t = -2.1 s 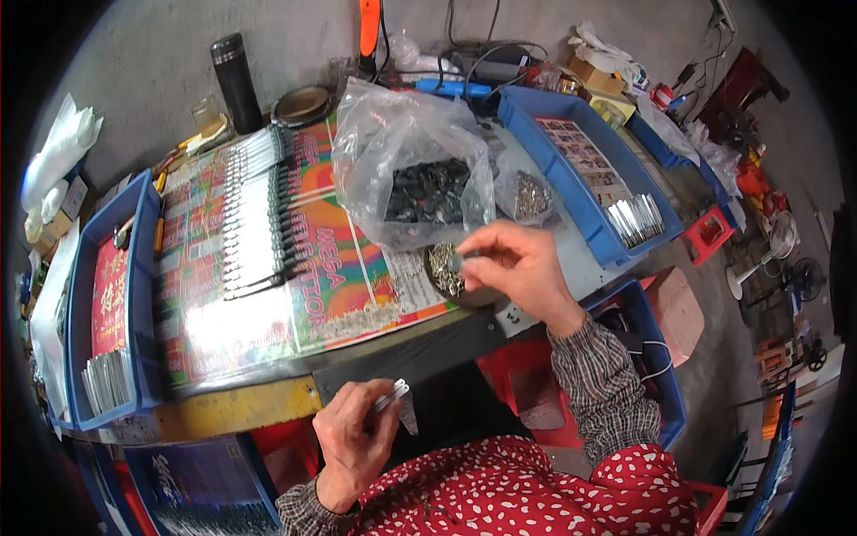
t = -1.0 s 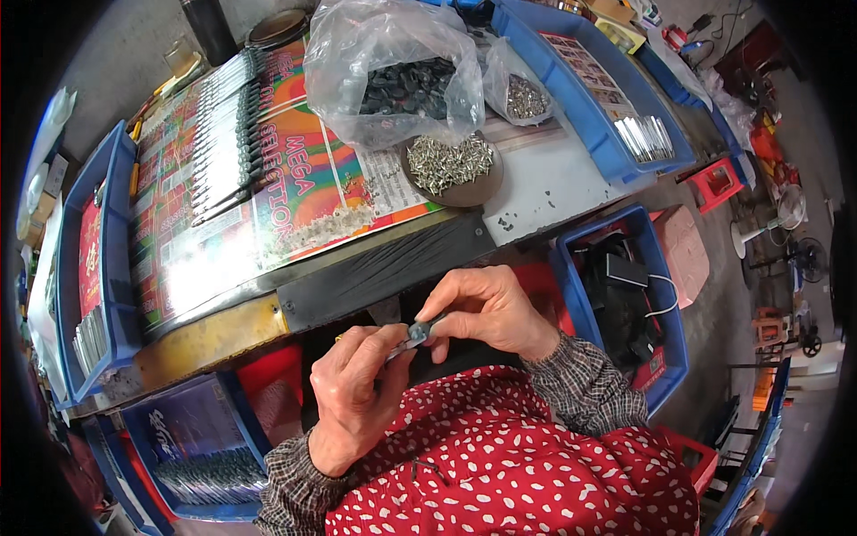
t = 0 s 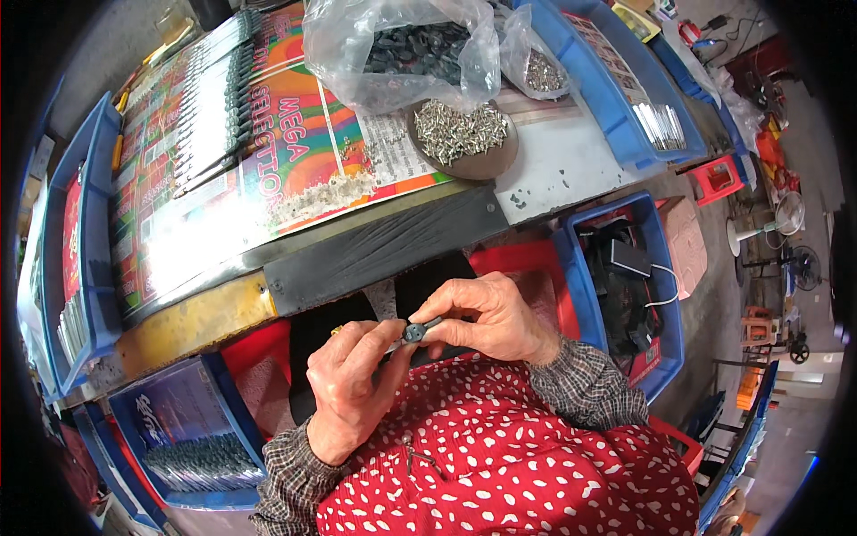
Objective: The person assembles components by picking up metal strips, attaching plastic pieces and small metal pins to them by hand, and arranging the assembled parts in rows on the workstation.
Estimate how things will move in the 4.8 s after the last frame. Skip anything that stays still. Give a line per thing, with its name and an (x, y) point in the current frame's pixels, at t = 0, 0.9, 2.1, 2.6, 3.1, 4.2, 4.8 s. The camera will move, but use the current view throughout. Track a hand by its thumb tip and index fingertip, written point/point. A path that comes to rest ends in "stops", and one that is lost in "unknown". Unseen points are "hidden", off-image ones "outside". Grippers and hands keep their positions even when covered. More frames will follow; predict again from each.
silver metal strip pair: (394, 346) (362, 321) (365, 328) (371, 329) (385, 336) hidden (372, 322)
dark gray plastic piece: (416, 331) (386, 304) (391, 310) (396, 311) (403, 321) hidden (391, 303)
small metal pin: hidden hidden (468, 176) (461, 201) (408, 317) hidden hidden
left hand: (402, 344)/(399, 324) (374, 325)/(367, 301) (376, 331)/(370, 308) (381, 331)/(376, 308) (393, 340)/(388, 317) (387, 337)/(389, 314) (375, 327)/(372, 301)
right hand: (426, 331)/(415, 323) (458, 194)/(460, 162) (472, 181)/(479, 176) (467, 203)/(480, 197) (418, 317)/(417, 302) (412, 335)/(404, 309) (453, 196)/(459, 162)

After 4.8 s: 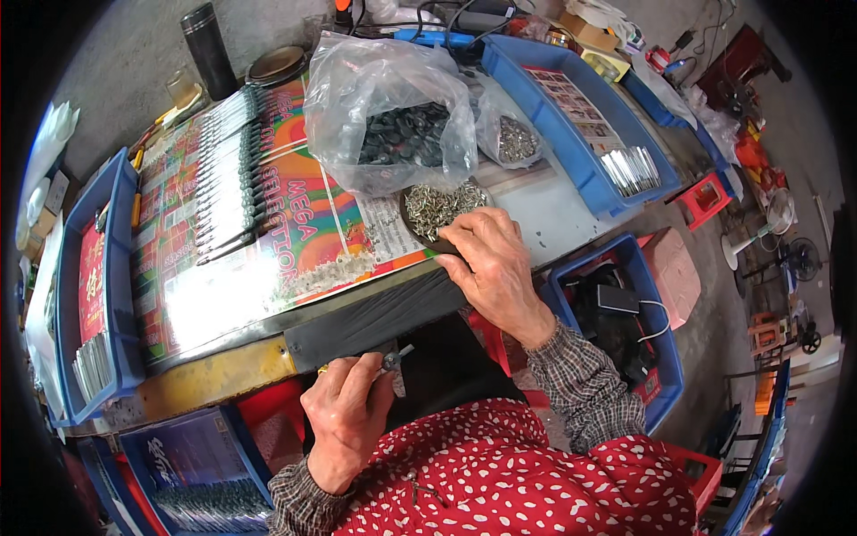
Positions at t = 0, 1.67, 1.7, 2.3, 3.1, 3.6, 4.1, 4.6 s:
silver metal strip pair: (378, 375) (388, 387) (388, 386) (385, 380) (264, 260) (219, 200) hidden hidden
dark gray plastic piece: (394, 359) (402, 372) (402, 372) (401, 363) (386, 339) (232, 186) (243, 137) (246, 133)
left hand: (381, 380)/(377, 357) (398, 388)/(392, 369) (397, 388)/(391, 369) (390, 381)/(384, 362) (371, 357)/(366, 339) (220, 202)/(220, 190) (235, 146)/(239, 130) (236, 140)/(244, 126)
right hand: (443, 263)/(446, 233) (411, 374)/(414, 363) (411, 375)/(413, 364) (415, 356)/(412, 340) (397, 340)/(393, 330) (399, 308)/(401, 298) (401, 326)/(402, 310) (399, 330)/(401, 313)

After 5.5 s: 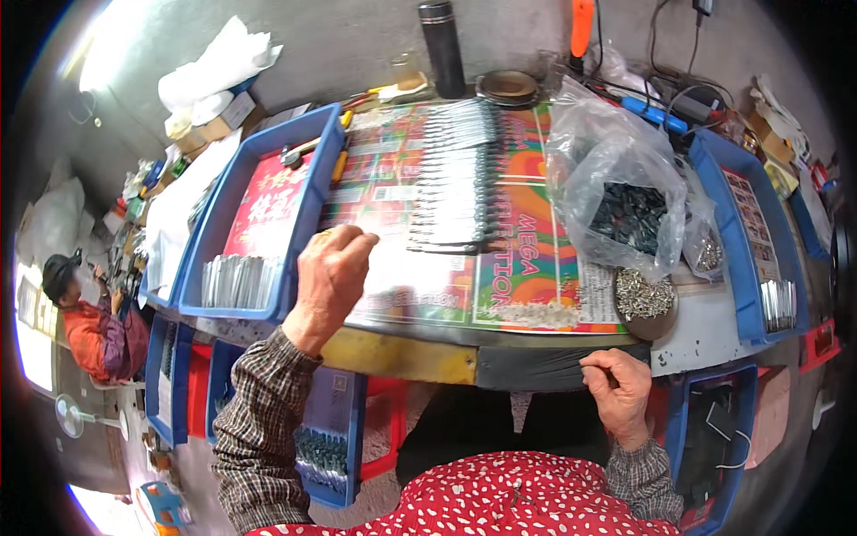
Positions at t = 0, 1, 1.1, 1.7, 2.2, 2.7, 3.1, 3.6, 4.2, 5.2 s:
silver metal strip: hidden hidden hidden hidden hidden (423, 310) (455, 344) (555, 409) (562, 421) (561, 417)
silver metal strip: hidden hidden hidden hidden hidden hidden (767, 283) (672, 367) (574, 415) (568, 416)
left hand: (362, 249)/(372, 239) (247, 257)/(246, 247) (243, 253)/(242, 246) (232, 245)/(231, 238) (319, 268)/(321, 251) (410, 311)/(421, 302) (449, 345)/(451, 334) (562, 399)/(562, 385) (568, 411)/(566, 406) (567, 411)/(569, 403)
right hand: (583, 369)/(585, 364) (595, 366)/(597, 359) (616, 362)/(618, 354) (759, 293)/(759, 289) (763, 282)/(756, 272) (763, 282)/(759, 274) (770, 287)/(771, 282) (661, 375)/(672, 368) (560, 424)/(565, 386) (557, 425)/(561, 379)

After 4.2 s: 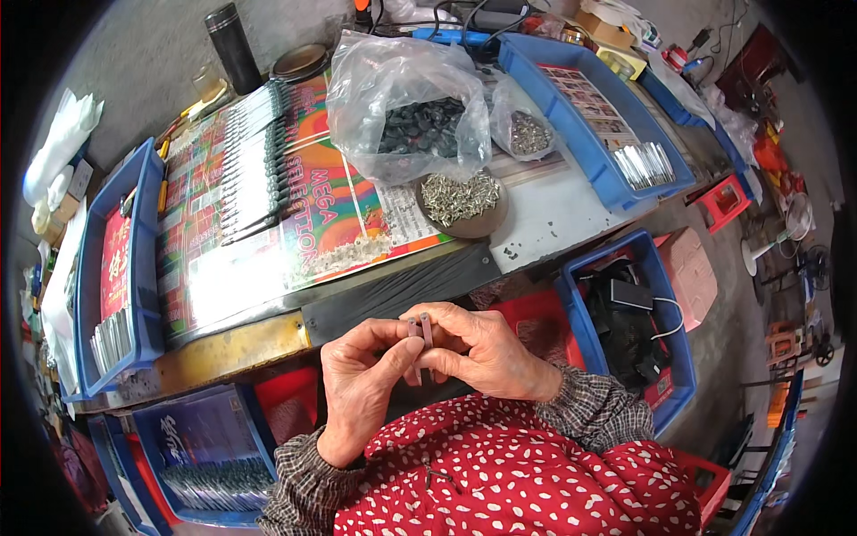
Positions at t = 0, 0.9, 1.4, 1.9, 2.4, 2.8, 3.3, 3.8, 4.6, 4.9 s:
silver metal strip: (415, 352) (416, 349) (417, 348) (419, 347) (399, 337) (378, 334) (373, 335) (373, 338) (406, 358) (406, 363)
silver metal strip: (428, 342) (423, 346) (422, 348) (422, 347) (402, 338) (380, 335) (374, 337) (374, 339) (407, 360) (407, 364)
dark gray plastic piece: hidden hidden hidden hidden hidden hidden hidden (434, 123) (437, 330) (433, 337)
left hand: (414, 339)/(413, 335) (416, 340)/(419, 332) (413, 338)/(418, 331) (427, 354)/(422, 336) (412, 338)/(406, 322) (386, 340)/(382, 324) (377, 344)/(372, 321) (377, 342)/(376, 322) (407, 363)/(407, 344) (408, 367)/(408, 345)
right hand: (418, 356)/(403, 316) (419, 359)/(398, 310) (419, 352)/(401, 301) (431, 340)/(423, 327) (425, 322)/(419, 304) (446, 146)/(447, 137) (439, 114)/(441, 115) (442, 123)/(435, 115) (437, 337)/(427, 319) (436, 338)/(424, 325)

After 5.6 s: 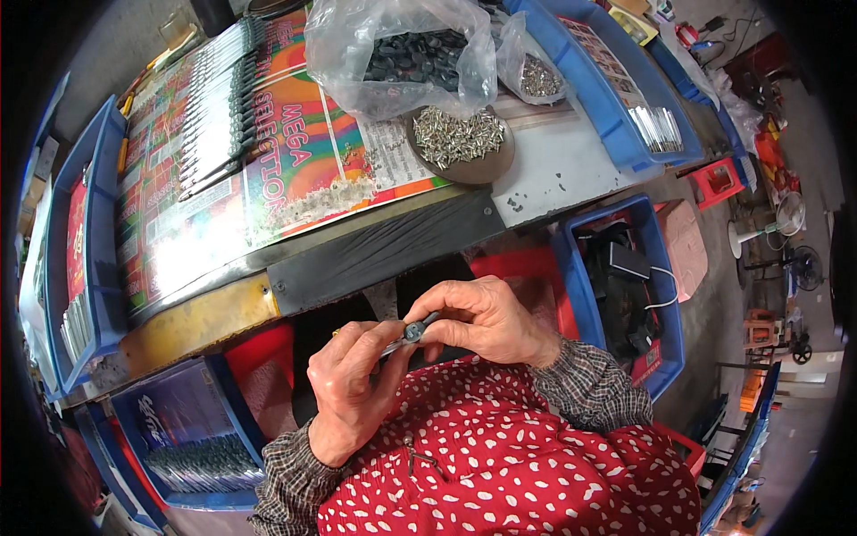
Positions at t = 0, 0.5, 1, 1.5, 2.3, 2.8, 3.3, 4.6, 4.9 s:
silver metal strip: (394, 346) (392, 343) (383, 330) (368, 319) (378, 325) (387, 334) (394, 336) hidden hidden
silver metal strip: (395, 347) (394, 344) (384, 332) (369, 321) (379, 327) (389, 335) (395, 337) hidden hidden
dark gray plastic piece: (416, 328) (415, 325) (408, 312) (392, 302) (402, 307) (406, 319) (411, 319) (402, 295) (392, 294)
small metal pin: hidden hidden hidden hidden (456, 205) (405, 307) (409, 311) hidden hidden
left hand: (402, 346)/(399, 327) (400, 343)/(398, 323) (393, 325)/(390, 307) (380, 321)/(373, 298) (390, 327)/(383, 304) (395, 339)/(389, 312) (401, 336)/(397, 312) (387, 315)/(386, 291) (377, 314)/(374, 292)
right hand: (420, 332)/(408, 321) (420, 330)/(408, 317) (460, 244)/(464, 223) (460, 199)/(467, 161) (465, 208)/(472, 201) (416, 313)/(422, 297) (418, 312)/(424, 303) (450, 234)/(457, 212) (464, 196)/(476, 153)

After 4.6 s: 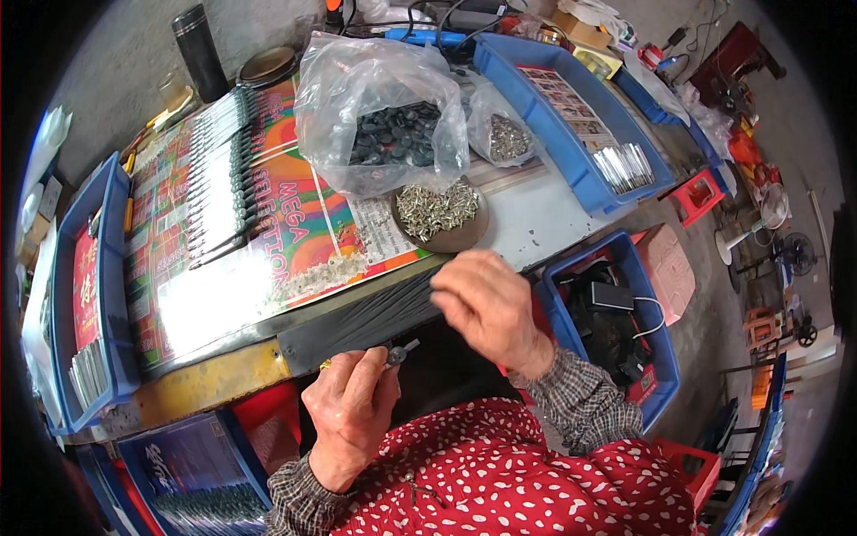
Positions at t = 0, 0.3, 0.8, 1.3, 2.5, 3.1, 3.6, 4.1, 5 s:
silver metal strip: hidden hidden hidden hidden (376, 377) (379, 384) (318, 347) (266, 310) hidden
silver metal strip: hidden hidden hidden hidden (377, 378) (380, 385) (320, 349) (267, 311) hidden
dark gray plastic piece: (398, 354) (389, 353) (389, 351) (389, 353) (397, 359) (394, 369) (333, 326) (280, 284) (237, 141)
small metal pin: hidden hidden hidden hidden (439, 279) (395, 367) hidden hidden hidden
left hand: (385, 372)/(383, 351) (377, 371)/(373, 353) (375, 369)/(371, 351) (376, 376)/(371, 354) (386, 377)/(378, 360) (391, 384)/(384, 365) (380, 380)/(378, 363) (272, 298)/(267, 283) (229, 150)/(233, 135)
right hand: (436, 298)/(440, 279) (447, 261)/(455, 221) (441, 262)/(450, 224) (442, 262)/(447, 232) (449, 281)/(451, 273) (402, 372)/(405, 358) (411, 378)/(394, 364) (417, 298)/(416, 286) (410, 315)/(409, 295)

